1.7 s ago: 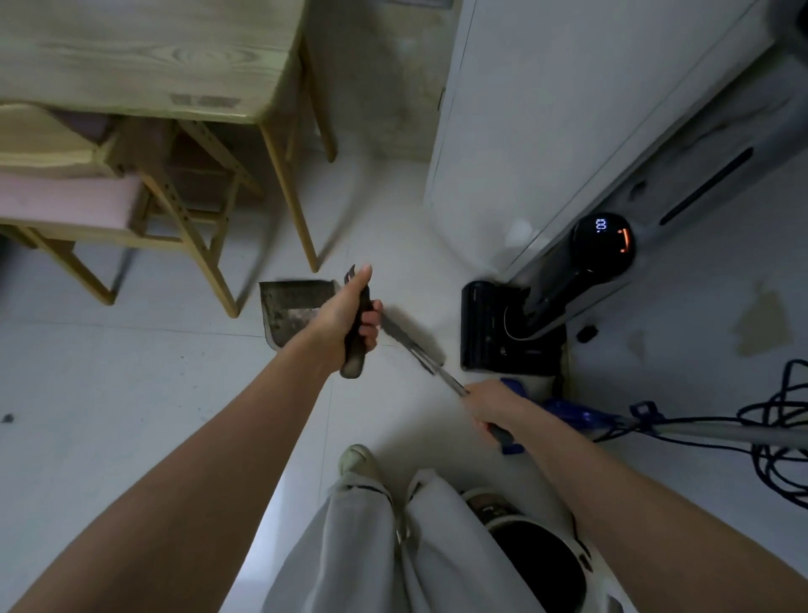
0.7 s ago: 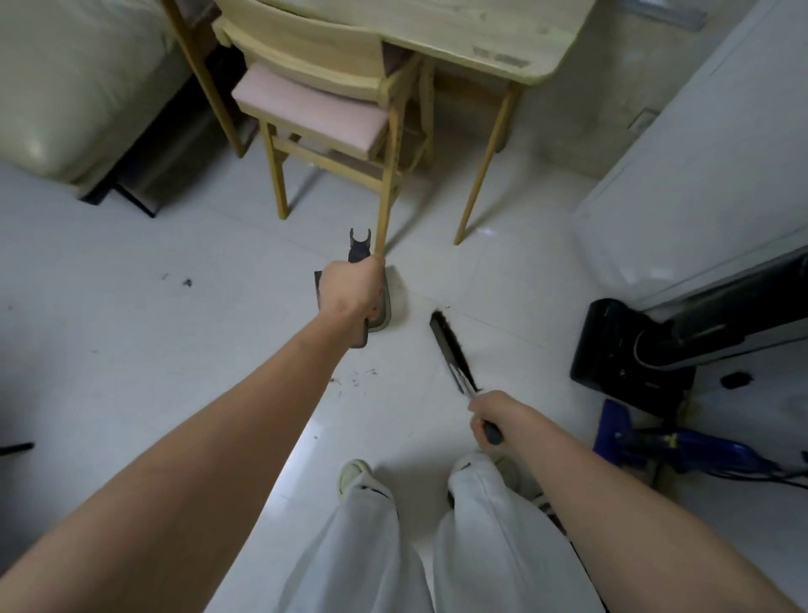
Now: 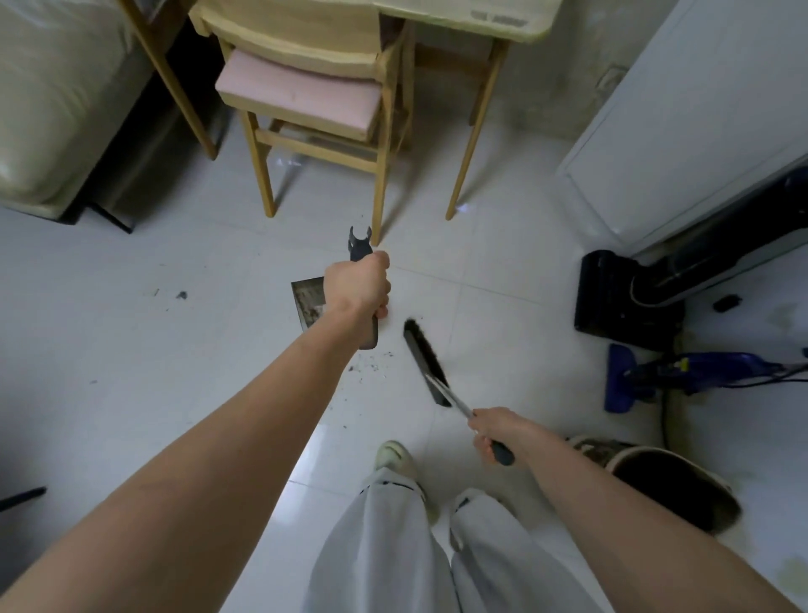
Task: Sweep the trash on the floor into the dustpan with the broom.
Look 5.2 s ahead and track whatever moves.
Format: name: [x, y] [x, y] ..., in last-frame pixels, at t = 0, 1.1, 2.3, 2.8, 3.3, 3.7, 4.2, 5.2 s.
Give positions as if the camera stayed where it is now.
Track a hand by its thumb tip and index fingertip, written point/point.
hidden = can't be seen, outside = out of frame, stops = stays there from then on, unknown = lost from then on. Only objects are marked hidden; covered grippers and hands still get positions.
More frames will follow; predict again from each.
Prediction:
long-handled gray dustpan: [316, 301] [619, 381] [335, 267] [336, 153] [365, 121] [357, 127] [368, 162] [130, 471]
black broom with metal handle: [434, 379] [604, 443] [422, 247] [441, 116] [437, 128] [458, 166] [455, 186] [369, 340]
left hand: [382, 269]/[375, 272] [605, 356]/[613, 365] [327, 180]/[322, 184] [363, 98]/[367, 94] [411, 80]/[410, 74] [397, 82]/[393, 87] [332, 127]/[327, 116] [173, 393]/[154, 405]
right hand: [475, 424]/[468, 435] [613, 498]/[599, 508] [458, 271]/[457, 277] [461, 146]/[461, 144] [473, 151]/[468, 164] [498, 198]/[499, 194] [502, 194]/[492, 210] [401, 361]/[395, 360]

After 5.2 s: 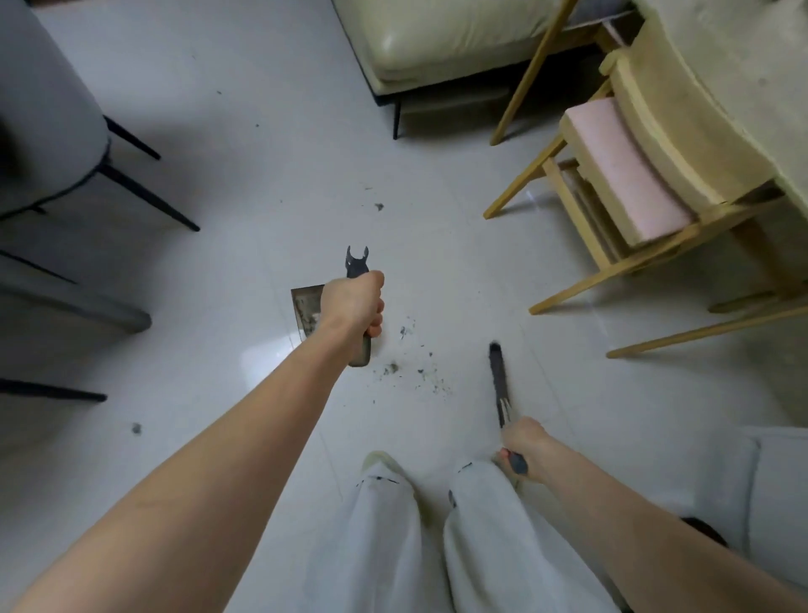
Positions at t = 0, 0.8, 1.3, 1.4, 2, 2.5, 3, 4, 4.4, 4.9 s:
long-handled gray dustpan: [312, 311] [243, 310] [285, 329] [292, 331] [295, 420] [314, 413] [150, 541] [59, 455] [119, 401] [145, 328]
black broom with metal handle: [501, 394] [380, 305] [360, 372] [349, 406] [402, 417] [371, 331] [307, 489] [245, 419] [266, 329] [276, 295]
pile of dust and crumbs: [410, 363] [373, 336] [352, 289] stops
left hand: [376, 292]/[366, 290] [306, 287]/[293, 288] [268, 304]/[250, 311] [279, 311]/[261, 320] [323, 379]/[326, 388] [293, 413]/[296, 426] [200, 502]/[199, 519] [124, 412]/[106, 427] [169, 338]/[157, 344] [195, 263]/[176, 275]
right hand: [505, 434]/[507, 432] [408, 330]/[401, 322] [440, 364]/[444, 363] [439, 380]/[440, 388] [459, 353]/[448, 359] [447, 289]/[436, 292] [377, 408]/[370, 412] [324, 371]/[321, 374] [340, 302]/[333, 304] [348, 256]/[344, 260]

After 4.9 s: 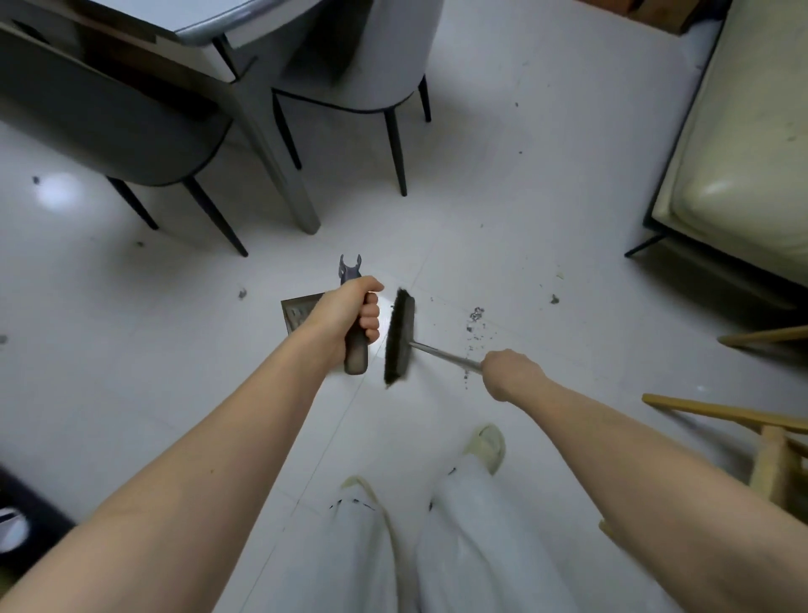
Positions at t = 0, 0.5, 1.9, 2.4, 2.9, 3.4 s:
long-handled gray dustpan: [303, 316] [416, 304] [671, 434] [654, 444] [635, 444] [651, 448]
black broom with metal handle: [413, 344] [546, 282] [759, 525] [719, 506] [716, 523] [740, 545]
left hand: [383, 291]/[361, 296] [528, 277]/[529, 278] [694, 467]/[697, 467] [680, 479]/[682, 482] [655, 482]/[660, 484] [668, 485]/[672, 487]
right hand: [501, 376]/[493, 369] [639, 386]/[634, 390] [669, 554]/[673, 552] [649, 560]/[658, 545] [631, 593]/[641, 579] [664, 559]/[678, 555]

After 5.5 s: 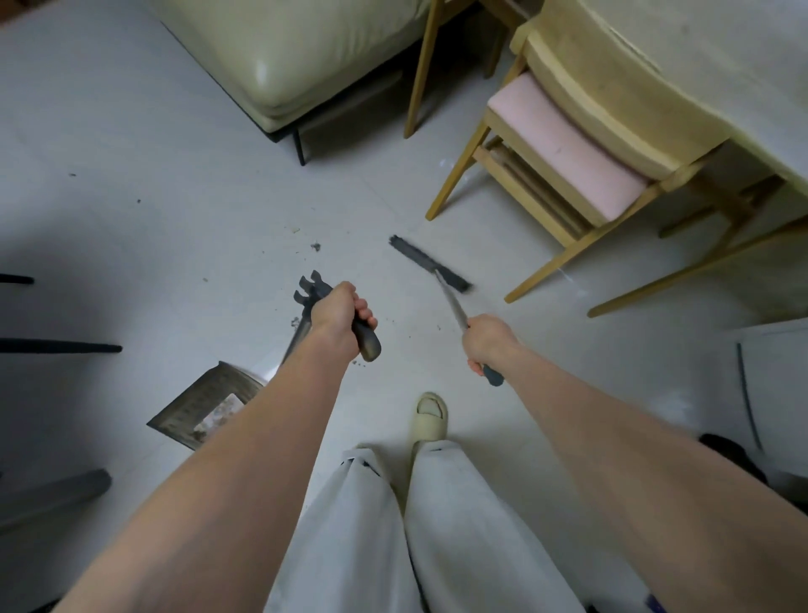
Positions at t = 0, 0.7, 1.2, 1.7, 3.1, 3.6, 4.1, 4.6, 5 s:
long-handled gray dustpan: [212, 407] [190, 348] [179, 276] [9, 181] [66, 48] [17, 15] [9, 42] [70, 60] [150, 58]
black broom with metal handle: [439, 277] [351, 268] [373, 267] [243, 335] [274, 167] [174, 100] [250, 101] [175, 99] [289, 75]
left hand: [358, 294]/[351, 300] [251, 274]/[245, 271] [132, 199]/[102, 199] outside [45, 39]/[23, 33] [12, 11]/outside outside [66, 14]/[39, 4] outside
right hand: [471, 341]/[466, 350] [389, 306]/[391, 301] [388, 321]/[385, 317] [251, 377]/[231, 373] [276, 196]/[265, 179] [217, 126]/[200, 114] [272, 144]/[263, 132] [242, 129]/[240, 131] [311, 136]/[299, 132]

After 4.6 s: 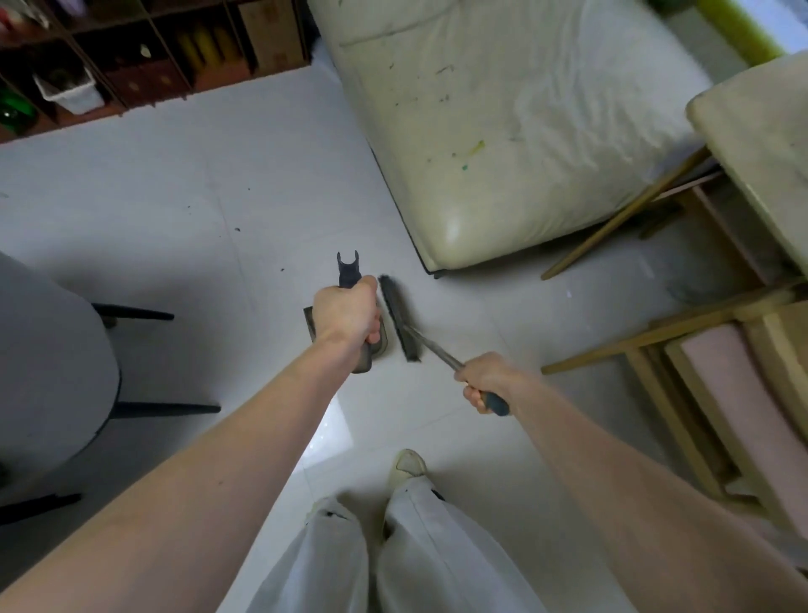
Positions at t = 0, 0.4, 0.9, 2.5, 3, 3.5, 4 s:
long-handled gray dustpan: [361, 341] [436, 364] [602, 303] [668, 222] [591, 268] [542, 282] [570, 263]
black broom with metal handle: [409, 329] [536, 359] [720, 279] [694, 259] [623, 308] [634, 255] [586, 296]
left hand: [370, 288]/[360, 297] [469, 302]/[466, 309] [624, 252]/[630, 247] [742, 212]/[755, 209] [622, 254]/[630, 248] [588, 251]/[596, 247] [574, 254]/[588, 251]
right hand: [462, 378]/[463, 386] [535, 422]/[534, 434] [689, 320]/[697, 318] [656, 295]/[668, 309] [647, 351]/[650, 357] [629, 293]/[618, 292] [621, 339]/[602, 340]

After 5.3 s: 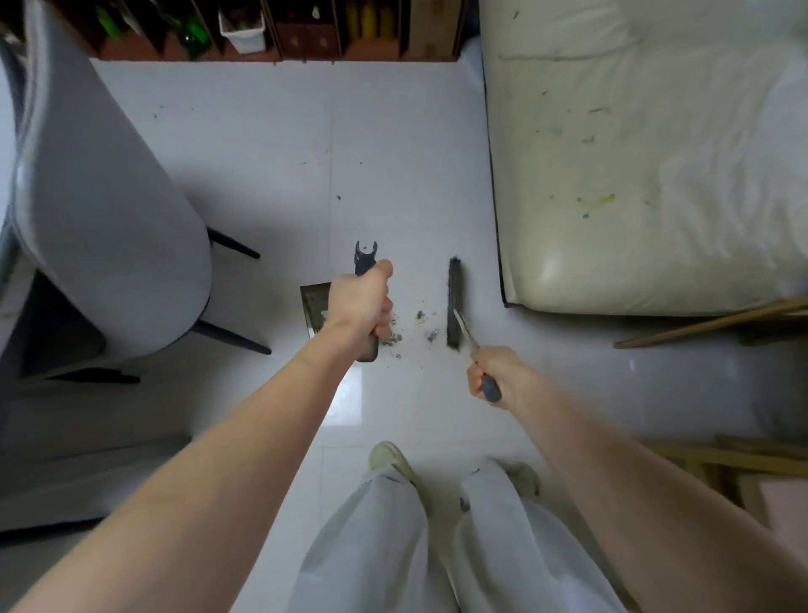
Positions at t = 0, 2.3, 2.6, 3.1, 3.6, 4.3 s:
long-handled gray dustpan: [319, 310] [379, 248] [391, 196] [390, 129] [374, 135] [353, 351]
black broom with metal handle: [457, 313] [481, 250] [471, 229] [472, 138] [447, 147] [379, 310]
pile of dust and crumbs: [404, 334] [404, 334] [404, 334] [404, 334] [404, 334] [407, 313]
left hand: [390, 279]/[373, 285] [376, 223]/[358, 221] [384, 181]/[372, 176] [375, 119]/[365, 109] [360, 135]/[351, 127] [311, 332]/[305, 346]
right hand: [478, 366]/[476, 364] [471, 293]/[475, 284] [469, 277]/[469, 263] [477, 187]/[472, 182] [467, 185]/[456, 186] [447, 291]/[454, 292]

